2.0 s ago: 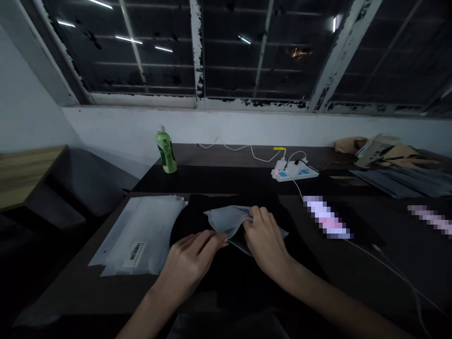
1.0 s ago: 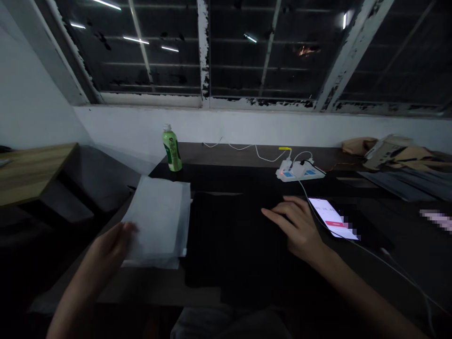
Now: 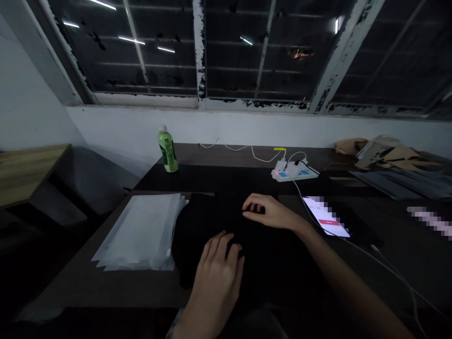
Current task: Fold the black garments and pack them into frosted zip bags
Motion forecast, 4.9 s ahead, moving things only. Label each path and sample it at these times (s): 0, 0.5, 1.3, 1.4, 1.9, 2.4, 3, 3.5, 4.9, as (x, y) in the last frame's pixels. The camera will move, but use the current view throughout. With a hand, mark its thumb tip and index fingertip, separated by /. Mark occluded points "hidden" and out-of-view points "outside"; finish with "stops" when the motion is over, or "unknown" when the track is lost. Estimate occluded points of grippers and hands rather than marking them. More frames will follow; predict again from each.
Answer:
stack of black garments: (244, 245) (244, 245) (241, 235) (243, 240) (248, 258) (248, 257) (244, 254) stops
left hand: (237, 255)/(243, 249) (219, 235)/(221, 235) (171, 199)/(175, 195) (175, 201)/(179, 198) (200, 249)/(208, 231) (198, 200)/(193, 202) (200, 235)/(199, 220) (182, 241)/(187, 233) (204, 212)/(205, 201)
right hand: (245, 214)/(244, 212) (242, 204)/(244, 208) (305, 194)/(296, 195) (306, 210)/(300, 204) (316, 242)/(300, 235) (311, 241)/(303, 240) (296, 240)/(284, 224) (301, 257)/(294, 256) (278, 223)/(277, 221)

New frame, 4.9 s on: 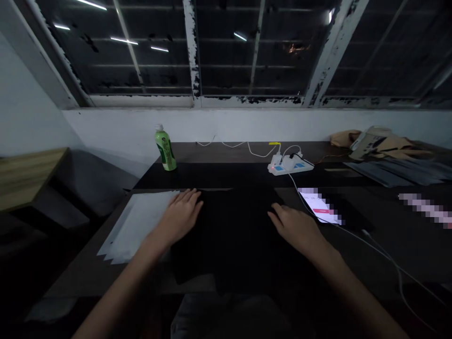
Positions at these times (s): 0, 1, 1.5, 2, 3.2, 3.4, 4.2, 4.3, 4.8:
black garment: (237, 235) (234, 224) (238, 232) (237, 243) (235, 240) (236, 238) (236, 240) (237, 241) (230, 240)
left hand: (201, 205)/(201, 196) (190, 189)/(192, 186) (182, 218)/(184, 214) (168, 269)/(172, 265) (208, 255)/(201, 224) (209, 257)/(212, 238) (236, 272)/(230, 240) (233, 272)/(235, 245) (190, 252)/(196, 240)
right hand: (272, 212)/(272, 212) (271, 188)/(273, 187) (299, 219)/(298, 215) (312, 264)/(309, 268) (283, 219)/(282, 218) (278, 215)/(283, 214) (258, 246)/(260, 256) (253, 249)/(257, 258) (270, 226)/(267, 225)

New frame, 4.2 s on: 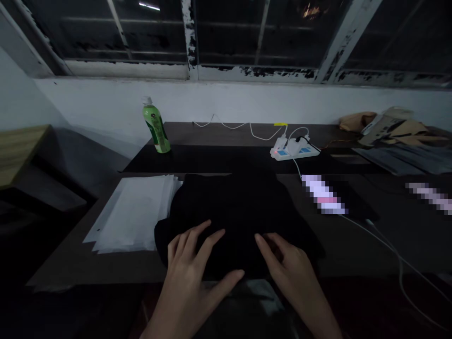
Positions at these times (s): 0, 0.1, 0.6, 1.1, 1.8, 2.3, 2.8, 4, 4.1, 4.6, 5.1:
frosted zip bag: (134, 211) (134, 211) (134, 211) (134, 211) (134, 211) (140, 204) (217, 173) (229, 184) stops
black garment: (233, 231) (234, 231) (226, 231) (215, 230) (227, 229) (226, 227) (229, 227) (231, 213) (231, 214) (231, 207) (232, 203)
left hand: (232, 266)/(227, 232) (229, 265)/(231, 238) (180, 245)/(187, 232) (188, 248)/(197, 237) (190, 221)/(193, 208) (151, 214)/(154, 215) (203, 186)/(210, 182) (217, 208)/(236, 200) (217, 207)/(234, 201) (200, 215)/(223, 202) (204, 213)/(225, 204)
right hand: (257, 238)/(258, 247) (251, 241)/(255, 249) (271, 217)/(267, 215) (243, 246)/(226, 235) (262, 227)/(263, 215) (249, 221)/(255, 217) (249, 222)/(247, 220) (252, 205)/(239, 202) (248, 204)/(236, 199) (250, 208)/(242, 197) (253, 201)/(256, 197)

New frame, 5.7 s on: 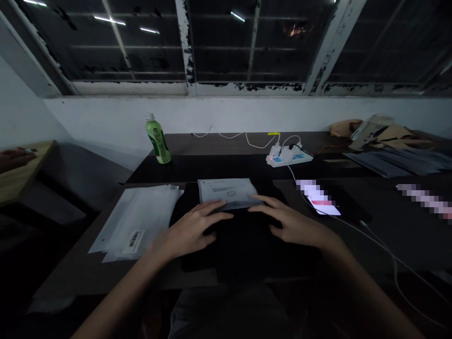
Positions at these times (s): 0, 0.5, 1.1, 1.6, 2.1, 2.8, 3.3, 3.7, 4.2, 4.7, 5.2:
frosted zip bag: (227, 193) (228, 193) (224, 192) (225, 194) (226, 197) (225, 200) (227, 200) (228, 200) (225, 202) (215, 182) (221, 165)
black garment: (232, 207) (232, 206) (230, 202) (229, 202) (230, 204) (227, 206) (228, 203) (229, 203) (225, 203) (217, 183) (221, 165)
left hand: (211, 231)/(232, 216) (208, 218)/(229, 210) (206, 215)/(224, 210) (206, 219)/(228, 209) (221, 227)/(230, 206) (215, 216)/(219, 209) (199, 214)/(197, 226) (204, 215)/(200, 226) (190, 214)/(188, 224) (189, 214)/(192, 225) (192, 217)/(190, 225)
right hand: (275, 225)/(250, 213) (268, 211)/(250, 205) (261, 207)/(247, 203) (258, 221)/(239, 205) (264, 215)/(243, 203) (244, 209)/(239, 204) (219, 229)/(210, 226) (212, 229)/(202, 223) (262, 217)/(257, 214) (243, 190)/(230, 179) (239, 190)/(236, 193)

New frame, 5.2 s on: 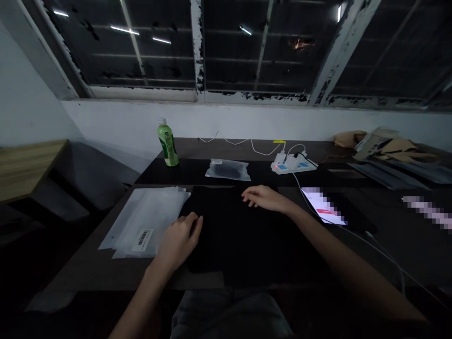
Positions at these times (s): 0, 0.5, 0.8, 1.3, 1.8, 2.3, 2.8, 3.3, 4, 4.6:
black garment: (239, 234) (239, 230) (238, 226) (235, 223) (237, 223) (244, 238) (245, 241) (243, 240) (240, 233) (237, 240)
left hand: (200, 218)/(197, 226) (203, 194)/(205, 191) (203, 186)/(205, 188) (200, 176)/(201, 176) (199, 179)/(199, 178) (188, 243)/(187, 237) (192, 247)/(194, 236) (228, 247)/(208, 213) (264, 262)/(260, 248) (226, 232)/(217, 206)
right hand: (246, 194)/(242, 198) (267, 191)/(264, 191) (268, 181)/(266, 182) (268, 188)/(260, 183) (272, 183)/(271, 184) (310, 257)/(308, 260) (301, 256)/(292, 256) (268, 230)/(264, 217) (278, 216)/(284, 220) (252, 213)/(250, 213)

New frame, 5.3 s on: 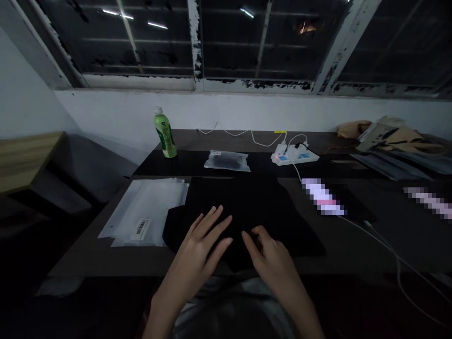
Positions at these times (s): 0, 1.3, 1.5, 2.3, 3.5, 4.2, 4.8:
frosted zip bag: (147, 211) (147, 211) (147, 211) (148, 210) (232, 193) (251, 189) (246, 188)
black garment: (233, 231) (225, 230) (224, 229) (228, 228) (241, 229) (242, 215) (241, 215)
left hand: (226, 242)/(234, 218) (213, 239)/(224, 224) (207, 233)/(218, 221) (172, 223)/(175, 222) (214, 212)/(225, 215) (221, 223)/(247, 195) (225, 212)/(231, 205)
right hand: (244, 232)/(246, 237) (236, 239)/(232, 225) (235, 246)/(234, 228) (260, 210)/(261, 213) (257, 222)/(255, 221) (254, 210)/(244, 208) (246, 211)/(242, 202)

